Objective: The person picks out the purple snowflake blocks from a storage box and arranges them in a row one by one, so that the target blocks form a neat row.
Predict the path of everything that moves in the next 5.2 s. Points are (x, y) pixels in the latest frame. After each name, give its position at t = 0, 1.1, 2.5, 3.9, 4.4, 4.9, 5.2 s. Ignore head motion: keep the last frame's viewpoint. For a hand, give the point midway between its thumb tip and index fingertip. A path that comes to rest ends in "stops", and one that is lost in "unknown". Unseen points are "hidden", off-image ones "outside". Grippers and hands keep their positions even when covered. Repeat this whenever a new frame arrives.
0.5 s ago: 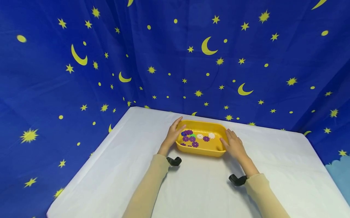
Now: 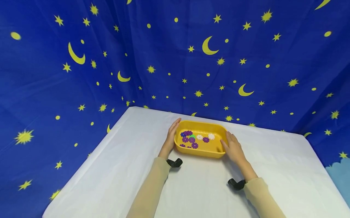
purple snowflake block: (206, 140) (206, 140) (206, 141) (204, 140) (206, 136) (215, 135) (219, 133)
right hand: (224, 136) (217, 134) (206, 136) (205, 136) (209, 132) (218, 132) (222, 131)

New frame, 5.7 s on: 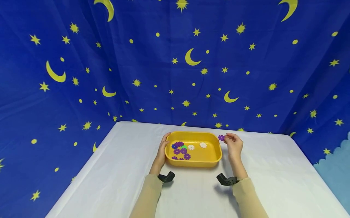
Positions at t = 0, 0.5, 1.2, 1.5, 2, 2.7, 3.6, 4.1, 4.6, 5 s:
purple snowflake block: (221, 138) (224, 144) (226, 148) stops
right hand: (224, 136) (228, 142) (230, 145) (229, 146) (232, 145) (233, 145) (228, 138) (214, 132) (195, 137) (190, 139)

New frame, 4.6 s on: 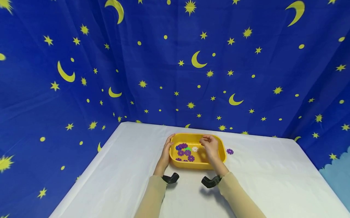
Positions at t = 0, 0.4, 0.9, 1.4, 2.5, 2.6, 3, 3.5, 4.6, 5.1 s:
purple snowflake block: (188, 153) (188, 153) (188, 153) (188, 153) (186, 154) (186, 154) (187, 152) (190, 148) (204, 147) (211, 144)
right hand: (200, 138) (194, 140) (187, 148) (186, 151) (185, 148) (185, 147) (186, 146) (191, 143) (206, 142) (213, 140)

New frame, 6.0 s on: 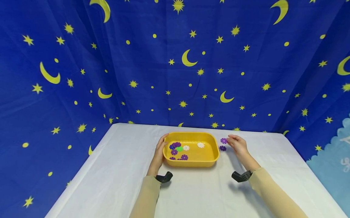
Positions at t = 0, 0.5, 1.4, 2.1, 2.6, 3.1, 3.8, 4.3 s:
purple snowflake block: (224, 141) (230, 146) stops
right hand: (226, 137) (234, 143) (235, 145) (231, 139) (220, 135) (205, 134) (187, 143) (182, 152)

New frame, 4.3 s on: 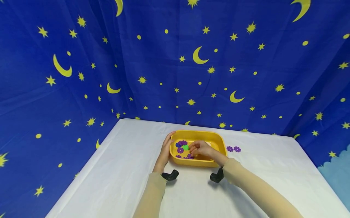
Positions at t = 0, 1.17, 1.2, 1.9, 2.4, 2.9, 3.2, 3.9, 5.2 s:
purple snowflake block: (190, 156) (192, 155) (192, 155) (193, 152) (195, 145) (200, 141) (206, 140) (225, 138) (245, 147)
right hand: (189, 151) (188, 154) (188, 154) (191, 148) (195, 141) (201, 137) (207, 136) (227, 136) (248, 145)

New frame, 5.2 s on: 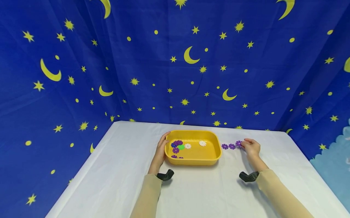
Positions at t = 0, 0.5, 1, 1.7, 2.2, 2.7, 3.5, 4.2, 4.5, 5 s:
right hand: (242, 142) (242, 143) (245, 144) (232, 135) (217, 130) (200, 134) (182, 141) (175, 146) (171, 147) (168, 146)

